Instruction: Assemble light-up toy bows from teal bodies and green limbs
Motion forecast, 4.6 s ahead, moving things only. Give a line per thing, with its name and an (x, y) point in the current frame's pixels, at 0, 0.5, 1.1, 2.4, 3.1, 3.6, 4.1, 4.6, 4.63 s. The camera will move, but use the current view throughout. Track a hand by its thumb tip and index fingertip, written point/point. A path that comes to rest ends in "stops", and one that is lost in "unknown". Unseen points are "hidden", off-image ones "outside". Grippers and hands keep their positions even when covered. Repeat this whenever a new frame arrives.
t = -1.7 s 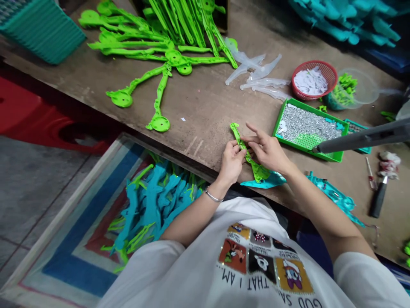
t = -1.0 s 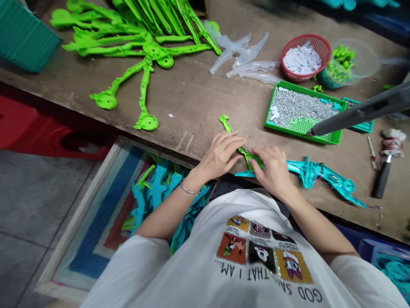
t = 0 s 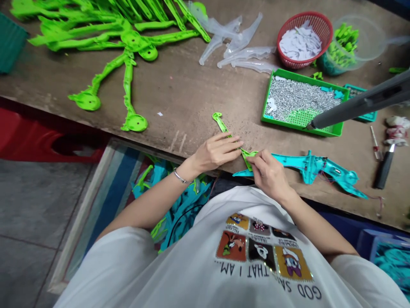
left hand: (236, 156)/(241, 157) (235, 153)/(244, 152) (233, 156)/(242, 157) (235, 154)/(244, 154) (249, 170)/(260, 159) (257, 177)/(265, 156) (260, 173)/(268, 157) stops
right hand: (253, 163)/(245, 160) (251, 157)/(245, 157) (255, 154)/(252, 156) (266, 156)/(266, 159) (268, 154)/(268, 157) (272, 158)/(267, 158) (281, 157)/(273, 156) stops

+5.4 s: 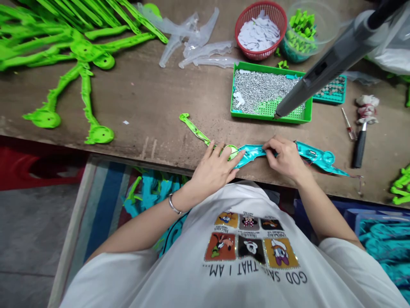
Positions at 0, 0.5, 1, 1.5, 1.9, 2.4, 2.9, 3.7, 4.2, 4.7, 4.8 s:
green bow limb half, hollow inner side: (206, 140) (206, 140) (208, 142) (208, 142) (208, 142) (208, 142) (208, 142) (208, 142) (201, 140) (194, 138) (194, 138)
translucent curved plastic blade: (174, 43) (174, 43) (174, 43) (143, 50) (168, 131) (191, 146) (200, 146) (206, 147) (204, 147) stops
left hand: (236, 168)/(245, 151) (236, 169)/(245, 151) (175, 60)/(166, 50) (134, 52)/(119, 42) (135, 101)/(130, 102) (174, 126)/(165, 115) (185, 129)/(174, 119) (191, 129)/(182, 117) (190, 130)/(188, 117) (113, 60)/(95, 36) (119, 56)/(105, 37)
right hand: (269, 149)/(263, 150) (271, 151)/(264, 151) (271, 152)/(263, 150) (271, 151)/(264, 150) (271, 151)/(265, 150) (271, 151)/(264, 151) (271, 151)/(264, 151) (244, 159)/(234, 147) (224, 164)/(213, 152) (223, 164)/(213, 151) (222, 165)/(212, 147)

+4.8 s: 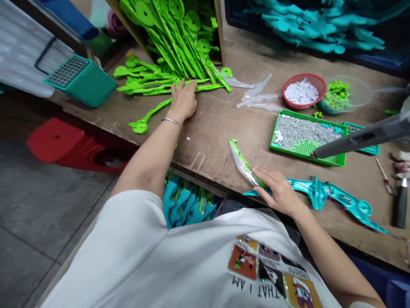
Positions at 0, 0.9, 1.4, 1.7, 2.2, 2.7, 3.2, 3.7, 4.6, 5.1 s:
green bow limb cover half: (200, 88) (243, 140) (249, 155) (242, 159) (243, 160) (245, 165) (247, 166) (251, 165) (255, 159) (256, 155)
translucent curved plastic blade: (242, 166) (242, 166) (242, 166) (242, 166) (242, 166) (242, 170) (243, 172) (247, 170) (247, 160) (249, 159)
teal toy bow body with wires: (317, 192) (317, 192) (317, 192) (317, 192) (317, 192) (318, 191) (321, 193) (324, 191) (326, 190) (326, 186)
left hand: (199, 95)/(196, 85) (249, 160)/(242, 144) (224, 139)/(223, 128) (225, 137)/(228, 128) (233, 140)/(230, 130) (235, 143)/(230, 131) (236, 142)/(234, 142) (240, 144)/(239, 143) (266, 166)/(261, 166) (279, 184)/(272, 175)
right hand: (257, 188)/(252, 171) (251, 173)/(246, 158) (257, 172)/(252, 162) (250, 172)/(245, 167) (251, 172)/(246, 168) (237, 159)/(240, 150) (238, 161)/(239, 150) (237, 157)/(240, 155) (271, 183)/(266, 176) (272, 179)/(267, 174)

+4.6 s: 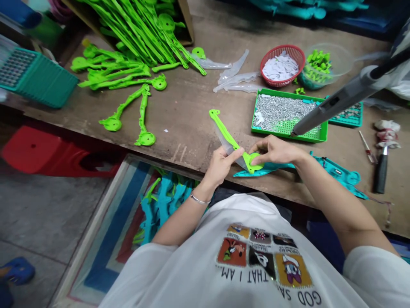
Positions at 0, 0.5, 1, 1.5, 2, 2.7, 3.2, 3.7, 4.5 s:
green bow limb cover half: (233, 143) (235, 140) (243, 148) (243, 146) (247, 148) stops
translucent curved plastic blade: (227, 146) (229, 145) (239, 155) (240, 153) (244, 153) stops
teal toy bow body with wires: (309, 167) (310, 163) (318, 166) stops
gray electric screwdriver: (336, 103) (336, 103) (336, 103) (336, 103) (336, 103) (336, 103) (336, 103) (336, 103) (371, 88)
left hand: (244, 149)/(242, 151) (259, 166)/(254, 158) (240, 132)/(234, 136) (234, 118)/(234, 127) (239, 133)/(230, 128) (236, 133)/(225, 125) (235, 132)/(226, 125) (234, 131)/(226, 126) (246, 139)/(226, 122)
right hand: (251, 165)/(247, 160) (252, 162)/(249, 157) (257, 166)/(258, 164) (250, 152)/(256, 158) (281, 153)/(286, 147) (274, 108)/(269, 117) (272, 113)/(271, 120) (277, 105)/(272, 110) (313, 101)/(321, 88)

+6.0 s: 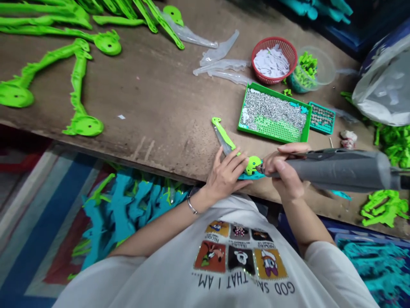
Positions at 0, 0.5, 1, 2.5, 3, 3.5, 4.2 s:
gray electric screwdriver: hidden hidden (294, 174) (335, 120) (323, 121) (313, 121) (328, 117)
left hand: (251, 181)/(252, 162) (252, 176)/(254, 163) (251, 175)/(254, 160) (261, 177)/(264, 167) (262, 178)/(263, 171) (261, 178)/(263, 168) (259, 176)/(264, 167)

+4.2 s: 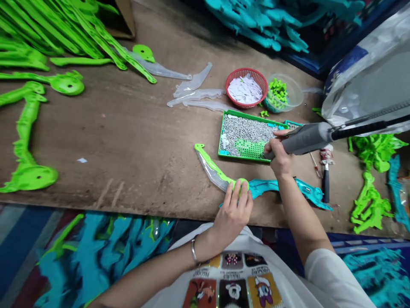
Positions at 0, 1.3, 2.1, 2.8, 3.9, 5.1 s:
green bow limb cover half: (217, 169) (215, 172) (212, 178) (187, 177) (171, 174) (153, 174)
translucent curved plastic blade: (212, 175) (210, 179) (206, 184) (181, 184) (164, 181) (144, 181)
gray electric screwdriver: (302, 139) (221, 107) (316, 138) (264, 122) stops
left hand: (247, 203)/(250, 192) (251, 205)/(250, 195) (238, 203)/(244, 193) (203, 201)/(217, 191) (190, 198)/(205, 188) (258, 196)/(263, 184)
right hand: (271, 138)/(276, 135) (167, 124)/(183, 129) (280, 152)/(281, 142) (309, 191)/(305, 177) (316, 205)/(310, 197) (356, 197)/(369, 195)

